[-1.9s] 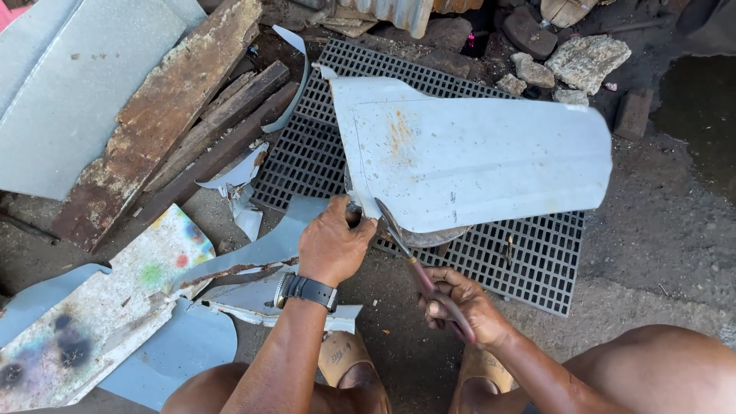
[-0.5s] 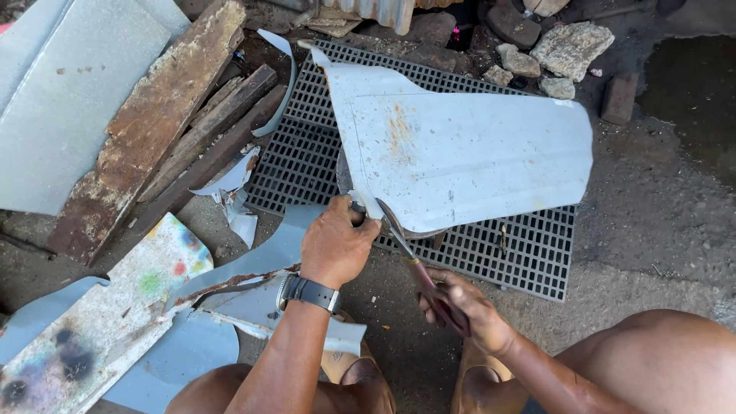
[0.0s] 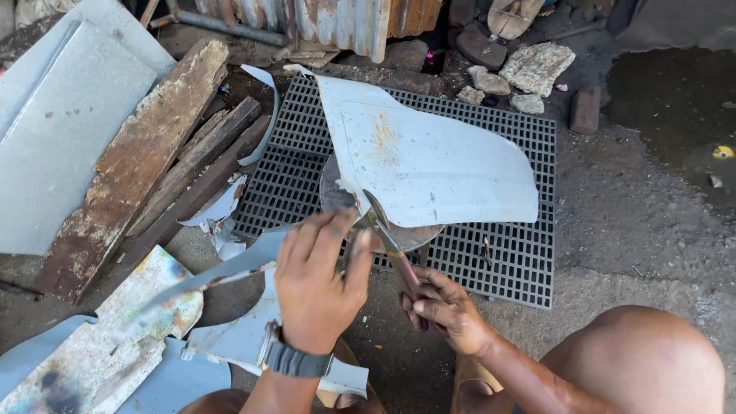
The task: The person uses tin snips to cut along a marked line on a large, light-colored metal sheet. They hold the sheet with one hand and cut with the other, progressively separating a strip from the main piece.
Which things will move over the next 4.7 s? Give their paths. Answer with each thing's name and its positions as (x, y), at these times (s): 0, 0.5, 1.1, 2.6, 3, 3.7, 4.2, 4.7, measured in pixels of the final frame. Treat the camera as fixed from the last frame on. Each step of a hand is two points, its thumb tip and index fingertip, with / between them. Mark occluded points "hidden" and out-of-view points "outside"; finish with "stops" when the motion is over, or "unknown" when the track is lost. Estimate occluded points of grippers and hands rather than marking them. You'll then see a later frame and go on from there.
large light-colored metal sheet: (420, 159) (424, 141) (423, 131) (414, 143) (410, 145) (406, 163) (415, 171) (413, 173)
red-handled tin snips: (398, 259) (402, 220) (399, 210) (385, 254) (388, 257) (401, 292) (396, 288) (389, 289)
left hand: (368, 237)/(355, 220) (294, 241)/(248, 247) (284, 199)/(282, 204) (330, 127)/(317, 145) (321, 144)/(332, 157) (319, 162)/(330, 189) (331, 160)/(340, 181) (318, 162)/(323, 172)
right hand: (417, 303)/(404, 270) (424, 261)/(407, 233) (417, 255)/(405, 222) (390, 300)/(396, 265) (395, 309)/(399, 277) (429, 341)/(398, 304) (427, 331)/(387, 307) (399, 337)/(381, 300)

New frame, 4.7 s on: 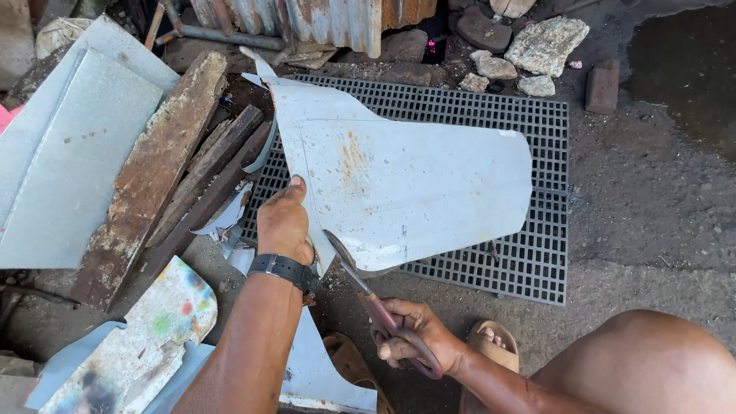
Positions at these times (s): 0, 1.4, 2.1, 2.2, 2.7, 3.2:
large light-colored metal sheet: (397, 182) (431, 185) (420, 184) (419, 181) (438, 200) (439, 197)
red-handled tin snips: (374, 302) (375, 280) (396, 293) (403, 297) (415, 311) (434, 283)
left hand: (297, 178)/(305, 186) (358, 218)/(322, 201) (346, 321)/(310, 274) (346, 332)/(317, 292) (281, 243)/(265, 239) (299, 244)/(280, 213)
right hand: (383, 352)/(367, 314) (372, 327)/(367, 290) (432, 330)/(395, 290) (425, 333)/(402, 293) (427, 365)/(420, 302) (438, 330)/(435, 293)

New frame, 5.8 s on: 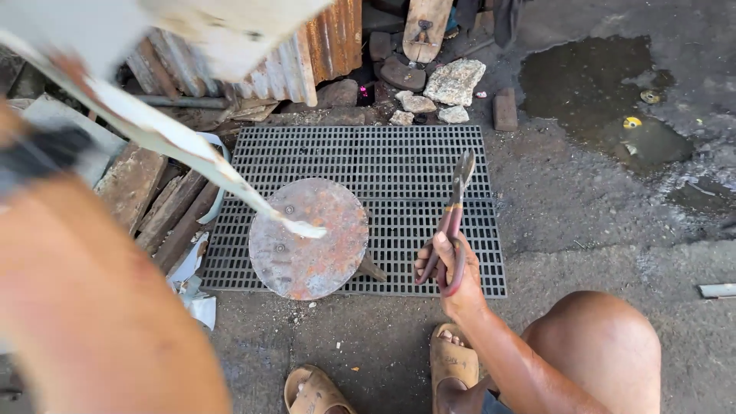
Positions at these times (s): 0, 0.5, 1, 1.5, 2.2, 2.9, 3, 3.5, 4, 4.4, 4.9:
large light-colored metal sheet: (81, 34) (105, 260) (106, 286) (126, 315) (85, 281) (90, 284) stops
red-handled tin snips: (452, 216) (441, 226) (328, 386) (286, 391) (300, 379) (289, 372) (297, 370) (303, 369) (294, 367) (298, 363) (300, 370)
left hand: outside (126, 268)/(119, 265) (154, 322)/(142, 313) (168, 337)/(178, 359) (177, 326)/(147, 319) (176, 330)/(165, 325) (176, 331)/(170, 324) (177, 331)/(183, 331) (178, 333)/(162, 326) (179, 332)/(175, 327) (178, 336)/(142, 332)
right hand: (437, 234)/(436, 240) (431, 256)/(428, 258) outside/(322, 404) outside (320, 409)/(304, 377) outside/(284, 386) outside/(298, 369) (346, 371)/(311, 369) (328, 400)/(305, 368) (339, 391)/(315, 369) (332, 400)/(316, 378)

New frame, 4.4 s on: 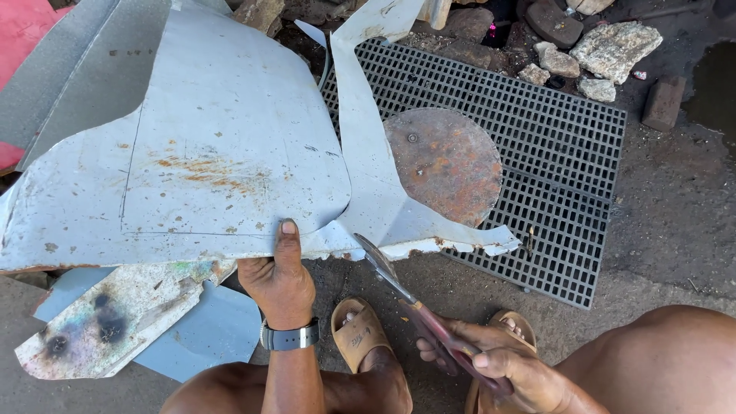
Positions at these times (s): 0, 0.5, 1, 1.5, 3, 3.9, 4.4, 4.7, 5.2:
large light-colored metal sheet: (219, 147) (216, 149) (216, 144) (214, 143) (214, 141) (211, 146) (212, 147) (222, 148) (230, 200)
red-handled tin snips: (417, 308) (414, 316) (413, 316) (411, 307) (408, 316) (402, 311) (394, 321) (385, 330) (387, 318)
left hand: (292, 229)/(284, 222) (292, 233)/(254, 216) (293, 232)/(268, 214) (296, 231)/(270, 214) (295, 233)/(272, 216) (290, 234)/(265, 217) (289, 237)/(269, 223) (291, 238)/(264, 220) (296, 240)/(289, 259)
right hand: (482, 362)/(425, 319) (463, 365)/(421, 328) (474, 372)/(432, 326) (447, 361)/(414, 317) (476, 356)/(431, 341) (445, 365)/(424, 341) (431, 371)/(402, 343) (415, 380)/(397, 359) (453, 349)/(396, 341)

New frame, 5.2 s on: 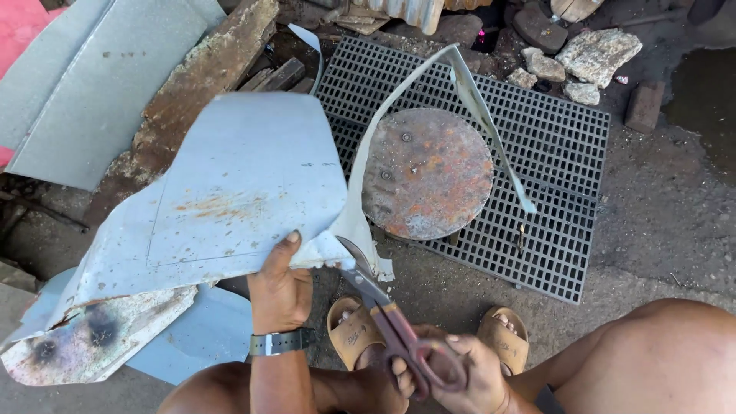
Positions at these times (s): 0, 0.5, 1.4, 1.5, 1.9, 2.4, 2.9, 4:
large light-colored metal sheet: (230, 195) (232, 183) (222, 193) (223, 189) (232, 174) (245, 208) (245, 194) (246, 190)
red-handled tin snips: (385, 310) (390, 302) (375, 297) (376, 297) (378, 306) (372, 302) (384, 298) (377, 286)
left hand: (296, 235)/(289, 253) (299, 236)/(296, 236) (287, 237)/(279, 226) (290, 237)/(288, 235) (300, 232)/(294, 228) (299, 233)/(299, 233) stops
right hand: (451, 339)/(394, 333) (442, 340)/(388, 301) (464, 304)/(385, 336) (428, 329)/(381, 324) (410, 351)/(385, 325) (397, 341)/(377, 326) (428, 344)/(381, 310) (421, 335)/(387, 318)

